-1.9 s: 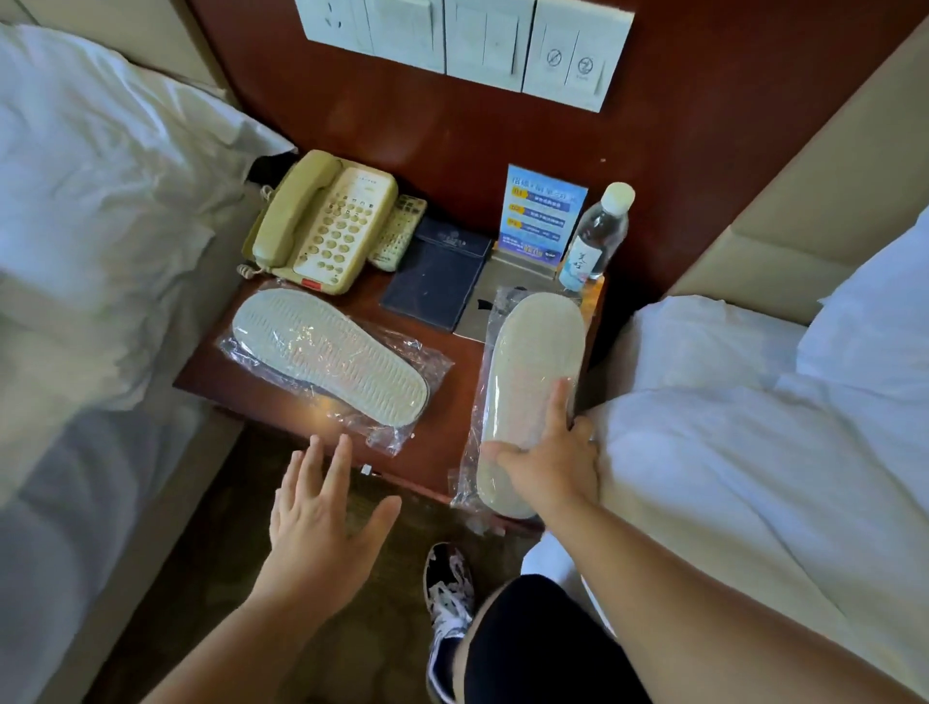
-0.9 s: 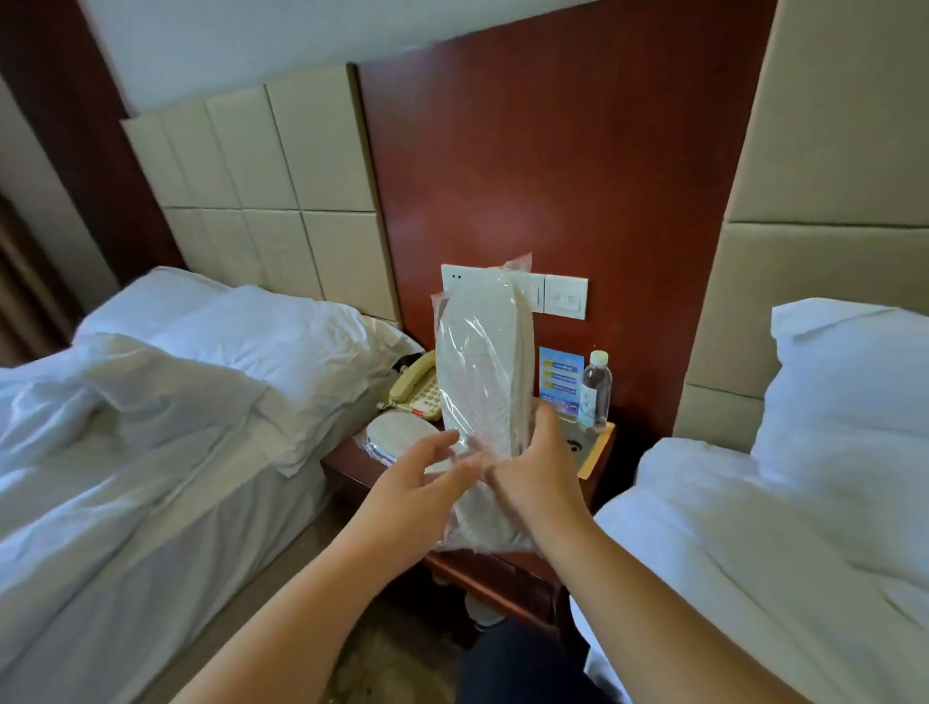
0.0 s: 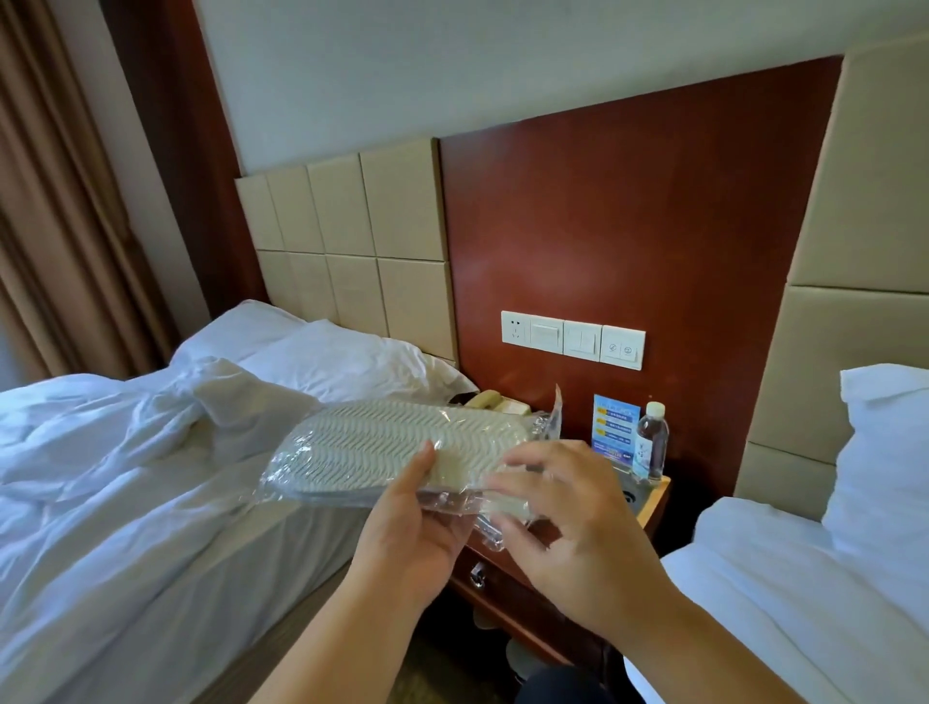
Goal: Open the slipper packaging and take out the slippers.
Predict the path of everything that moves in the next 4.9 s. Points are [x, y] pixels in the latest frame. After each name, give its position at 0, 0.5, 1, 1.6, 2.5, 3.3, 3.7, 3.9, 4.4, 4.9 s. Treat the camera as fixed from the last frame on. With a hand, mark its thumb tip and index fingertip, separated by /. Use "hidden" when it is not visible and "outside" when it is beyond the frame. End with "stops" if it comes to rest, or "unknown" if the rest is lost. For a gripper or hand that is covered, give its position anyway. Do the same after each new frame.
pair of plain white slippers: [406, 453] [371, 455] [338, 459] [338, 479] [350, 476] [398, 480] [371, 478] [371, 476] [406, 483] [406, 494]
clear plastic slipper bag: [414, 457] [386, 461] [371, 471] [371, 493] [371, 487] [406, 498] [383, 488] [383, 488] [348, 475] [365, 487]
left hand: [444, 446]/[461, 450] [414, 453]/[431, 458] [406, 476]/[413, 459] [399, 499]/[405, 477] [395, 486]/[394, 471] [367, 482]/[355, 459] [336, 477]/[327, 455] [336, 478]/[326, 454] [310, 459]/[304, 440] [405, 502]/[401, 487]
right hand: [493, 516]/[484, 478] [504, 474]/[512, 426] [526, 448]/[555, 403] [525, 425]/[529, 428] [526, 482]/[512, 457] [492, 529]/[492, 476] [519, 466]/[500, 443] [532, 493]/[486, 467] [512, 520]/[501, 464] [486, 538]/[490, 480]

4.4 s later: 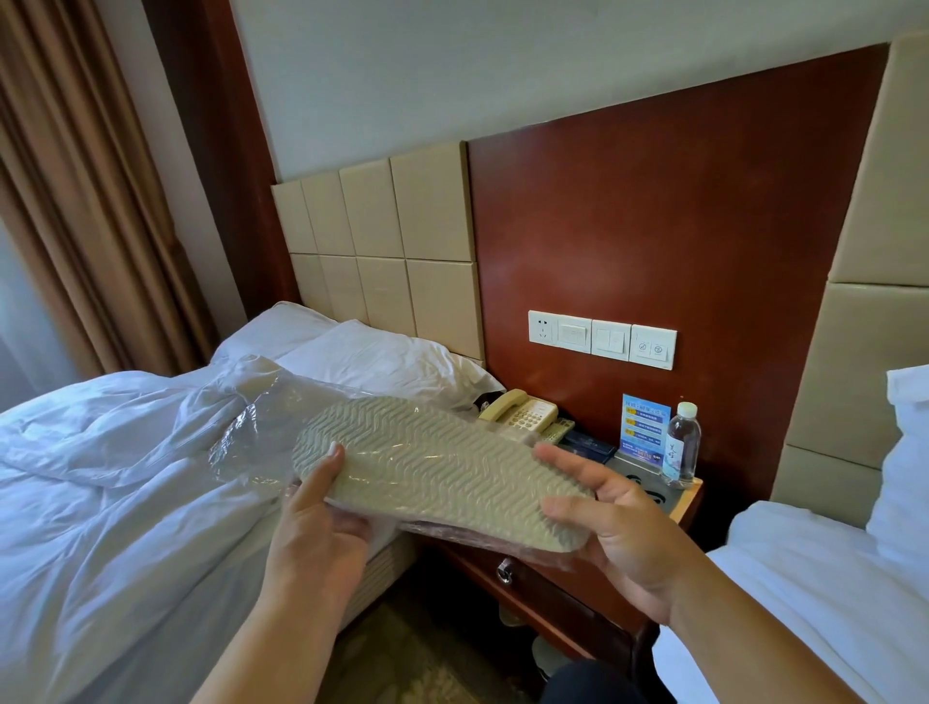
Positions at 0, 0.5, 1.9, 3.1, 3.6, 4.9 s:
pair of plain white slippers: [440, 473] [442, 485] [465, 521] [505, 553] [592, 535] [673, 454]
clear plastic slipper bag: [385, 464] [400, 476] [344, 459] [364, 435] [336, 459] [584, 581]
left hand: [351, 448]/[344, 431] [439, 491]/[434, 478] [396, 474]/[372, 462] [427, 488]/[416, 484] [409, 509]/[386, 493] [565, 514]/[519, 507]
right hand: [543, 511]/[531, 457] [517, 528]/[521, 472] [471, 629]/[513, 462] [526, 587]/[521, 551] [610, 603]/[597, 562] [670, 535]/[671, 511]

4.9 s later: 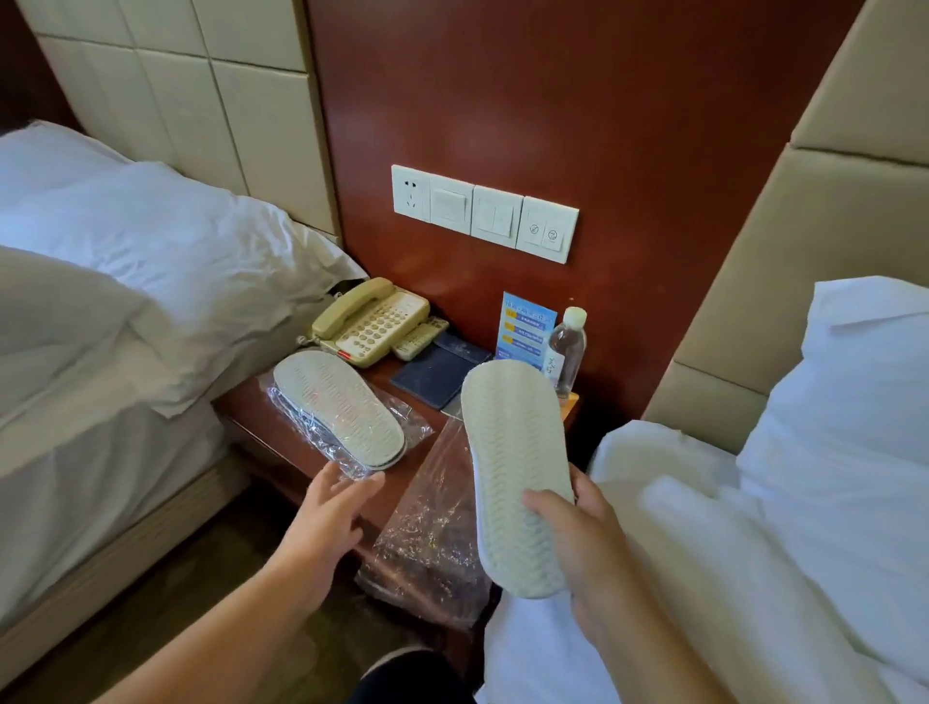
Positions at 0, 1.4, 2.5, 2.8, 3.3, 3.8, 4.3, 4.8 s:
clear plastic slipper bag: [343, 412] [304, 413] [134, 339] outside hidden hidden hidden hidden
white slipper with dark trim: [338, 406] [308, 404] [140, 331] outside hidden hidden hidden hidden
white slipper with dark trim: hidden [304, 430] [225, 291] outside outside outside outside hidden
left hand: [388, 471]/[341, 448] [172, 519]/[175, 491] [209, 450]/[212, 424] outside/[185, 379] outside outside outside outside
right hand: [525, 498]/[533, 462] [339, 459]/[398, 389] [249, 422]/[317, 368] [192, 409]/[185, 375] [150, 464]/outside [197, 503]/[83, 513] outside [243, 202]/[269, 92]

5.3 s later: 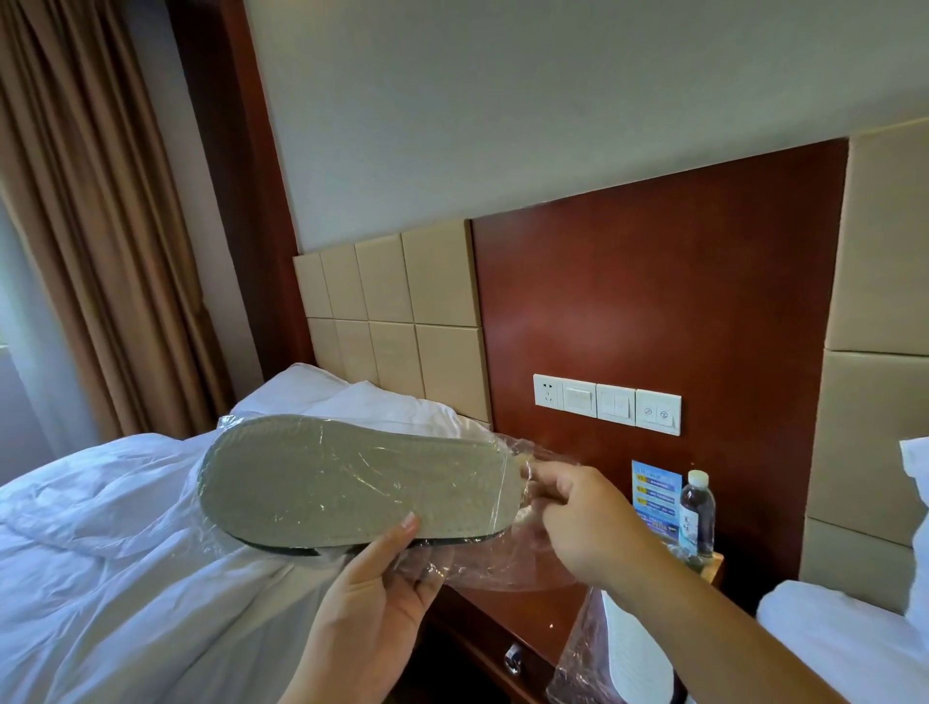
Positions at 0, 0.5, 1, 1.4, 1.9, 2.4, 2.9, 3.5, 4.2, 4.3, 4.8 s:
clear plastic slipper bag: [389, 496] [404, 493] [416, 498] [421, 514] [400, 527] [386, 505] [305, 516] [284, 511] [235, 533] [243, 533] [391, 544]
white slipper with dark trim: [360, 483] [375, 483] [401, 486] [418, 506] [442, 532] [451, 518] [439, 547] [446, 555] [483, 581] [490, 584] [556, 532]
white slipper with dark trim: [348, 549] hidden hidden hidden [427, 596] [438, 579] [430, 614] [439, 622] [468, 641] [477, 645] [539, 568]
left hand: [423, 527]/[421, 512] [435, 535]/[443, 516] [397, 509]/[404, 482] [376, 505]/[378, 488] [346, 506]/[343, 495] [379, 532]/[387, 534] [367, 525]/[370, 526] [348, 535]/[350, 521] [320, 557]/[296, 544] [312, 566]/[284, 549] [414, 595]/[398, 565]
right hand: [538, 496]/[508, 462] [501, 521]/[487, 446] [512, 506]/[501, 459] [497, 550]/[498, 476] [509, 584]/[513, 510] [521, 572]/[523, 513] [512, 601]/[512, 536] [520, 605]/[519, 545] [544, 612]/[543, 569] [554, 608]/[551, 578] [607, 558]/[606, 557]

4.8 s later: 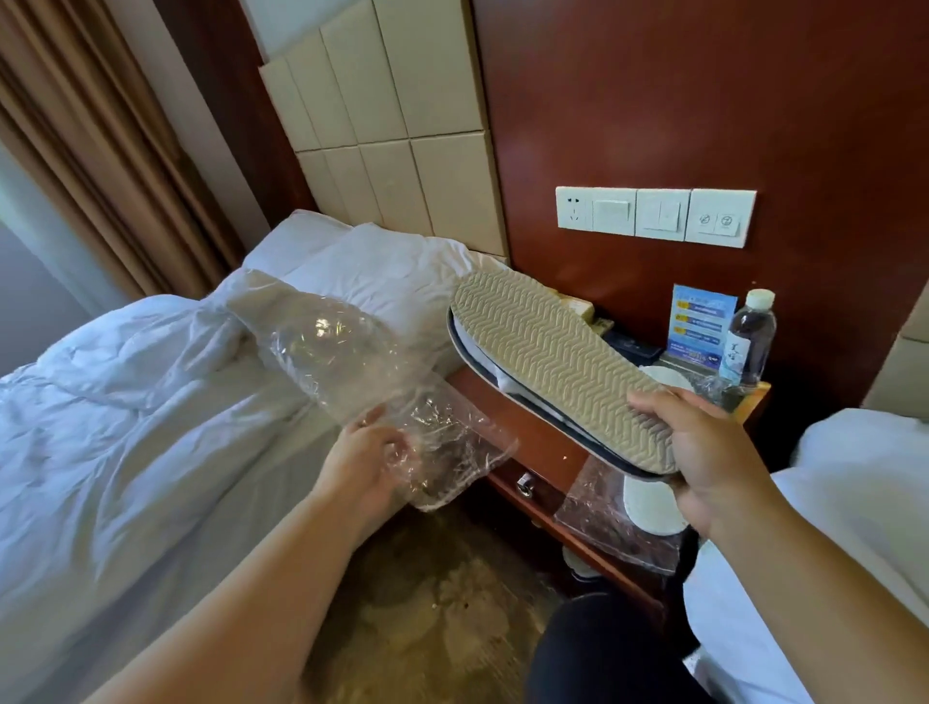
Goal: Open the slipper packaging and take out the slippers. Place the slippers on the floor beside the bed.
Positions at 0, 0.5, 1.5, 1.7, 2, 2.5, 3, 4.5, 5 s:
clear plastic slipper bag: [370, 389] [521, 422] [547, 490] stops
white slipper with dark trim: [563, 369] [625, 370] [546, 333] [480, 299] [419, 291] [317, 302] [290, 323] [398, 211] [418, 265]
white slipper with dark trim: [540, 409] [603, 402] [574, 308] [507, 285] [447, 288] [437, 283] [468, 285] [318, 326] [225, 309]
left hand: [402, 439]/[387, 409] [516, 437]/[504, 423] [536, 355]/[542, 349] [544, 345]/[526, 324] [460, 326]/[459, 300] [339, 350]/[347, 331] [248, 339]/[283, 318] [324, 346]/[302, 316] [213, 330]/[218, 302]
right hand: [627, 396]/[627, 396] [687, 397]/[683, 392] [578, 393]/[601, 362] [520, 419]/[550, 361] [432, 401]/[472, 354] [437, 400]/[425, 324] [473, 293]/[466, 286] [318, 327]/[324, 297] [419, 371]/[401, 321]

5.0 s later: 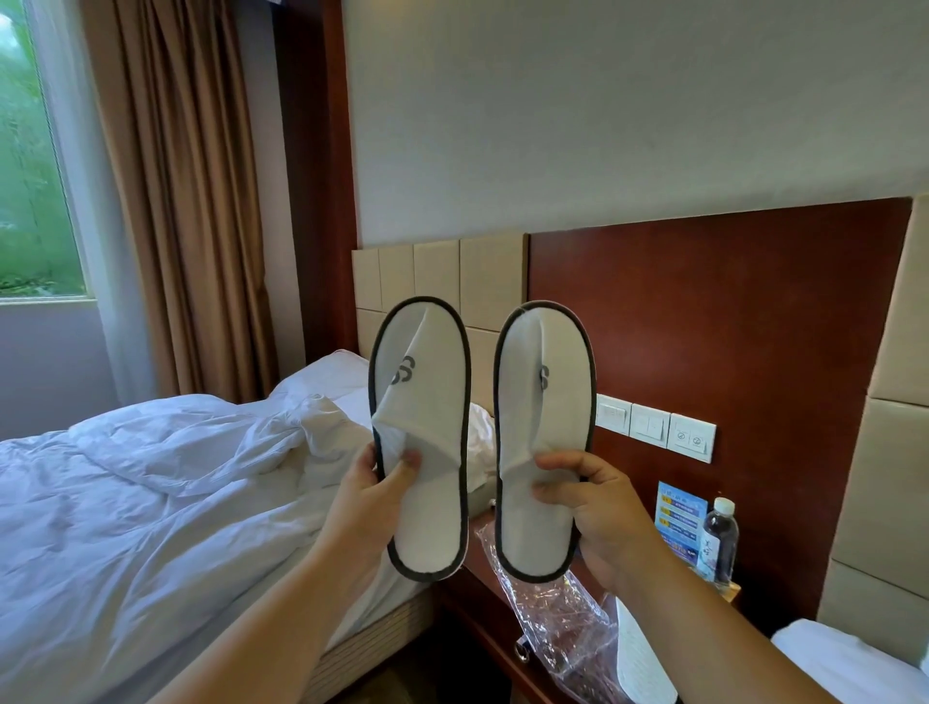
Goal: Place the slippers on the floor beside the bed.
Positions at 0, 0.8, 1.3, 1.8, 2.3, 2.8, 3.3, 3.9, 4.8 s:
white slipper with dark trim: [543, 440] [526, 448] [521, 454] [480, 463] [478, 478] [479, 498] [502, 500] [472, 502] [482, 552]
white slipper with dark trim: [422, 438] [430, 446] [425, 452] [446, 462] [445, 485] [445, 498] [436, 508] [394, 509] [381, 542]
left hand: [419, 449]/[413, 433] [428, 459]/[419, 441] [422, 456]/[423, 442] [448, 464]/[453, 472] [441, 468]/[457, 442] [441, 560]/[442, 543] [441, 494]/[450, 504] [478, 482]/[427, 505] [440, 508]/[416, 506]
right hand: [528, 497]/[534, 466] [512, 504]/[519, 473] [511, 503]/[520, 476] [474, 493]/[458, 473] [442, 518]/[445, 479] [445, 522]/[438, 474] [478, 479]/[467, 469] [509, 480]/[485, 442] [496, 477]/[516, 508]

